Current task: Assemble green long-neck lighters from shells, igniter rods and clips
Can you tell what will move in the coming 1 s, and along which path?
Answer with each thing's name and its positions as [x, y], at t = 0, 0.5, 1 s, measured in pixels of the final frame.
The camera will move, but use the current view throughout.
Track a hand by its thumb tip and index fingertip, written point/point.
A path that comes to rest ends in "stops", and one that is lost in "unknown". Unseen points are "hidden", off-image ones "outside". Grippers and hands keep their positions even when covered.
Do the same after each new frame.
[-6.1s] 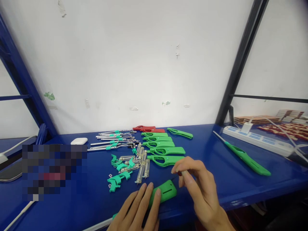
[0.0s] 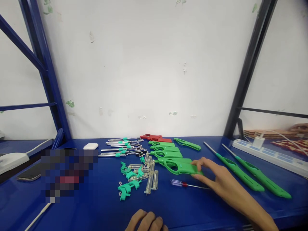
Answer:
green shell cover half: [180, 165] [173, 193] [205, 172]
green shell base half: [180, 169] [173, 207] [174, 207]
right hand: [193, 175]/[200, 176] [188, 197]/[194, 196] [214, 178]/[216, 176]

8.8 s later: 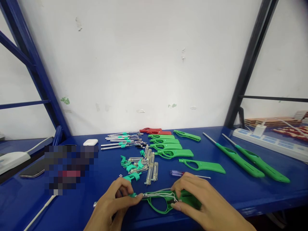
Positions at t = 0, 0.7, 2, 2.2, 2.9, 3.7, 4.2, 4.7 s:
teal plastic clip: hidden hidden hidden hidden [125, 184] [122, 182] [118, 180] [159, 198]
left hand: [136, 196]/[140, 203] [134, 196]/[142, 200] [133, 200]/[144, 195] unknown

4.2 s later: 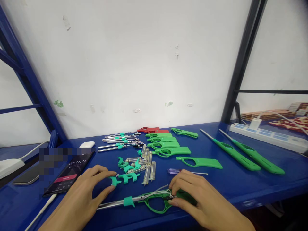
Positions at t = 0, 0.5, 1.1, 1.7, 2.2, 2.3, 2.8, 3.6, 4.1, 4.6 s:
metal igniter rod with wires: [131, 201] [129, 201] [108, 205] [107, 206] [106, 208] stops
teal plastic clip: [115, 182] [156, 198] [161, 201] [161, 198] [161, 198] [163, 199] [164, 198] [163, 199] stops
left hand: [117, 184]/[117, 176] [146, 197]/[156, 194] [150, 195]/[158, 197] [147, 197]/[157, 191] [151, 195]/[159, 193] [152, 195]/[160, 195] [145, 195]/[160, 192] [157, 202]/[163, 188] [157, 203]/[162, 195] [156, 203]/[162, 194]
right hand: [169, 201]/[174, 202] [168, 202]/[174, 201] [169, 203]/[175, 202] [169, 201]/[176, 202] [170, 203]/[177, 203] [170, 202]/[177, 203] [170, 202]/[176, 201] [169, 208]/[176, 204] [170, 206]/[175, 209] [171, 202]/[174, 206]

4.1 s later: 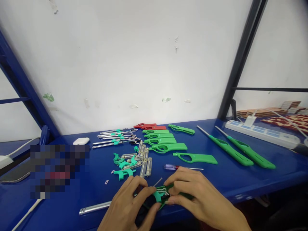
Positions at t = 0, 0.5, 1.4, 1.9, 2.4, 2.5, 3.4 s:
metal igniter rod with wires: [102, 206] [102, 206] [97, 210] stops
right hand: [165, 202]/[170, 204] [166, 198]/[169, 201] [163, 189]/[166, 198] [160, 191]/[163, 198] [160, 193]/[158, 196] [160, 193]/[158, 196] [161, 194]/[160, 200]

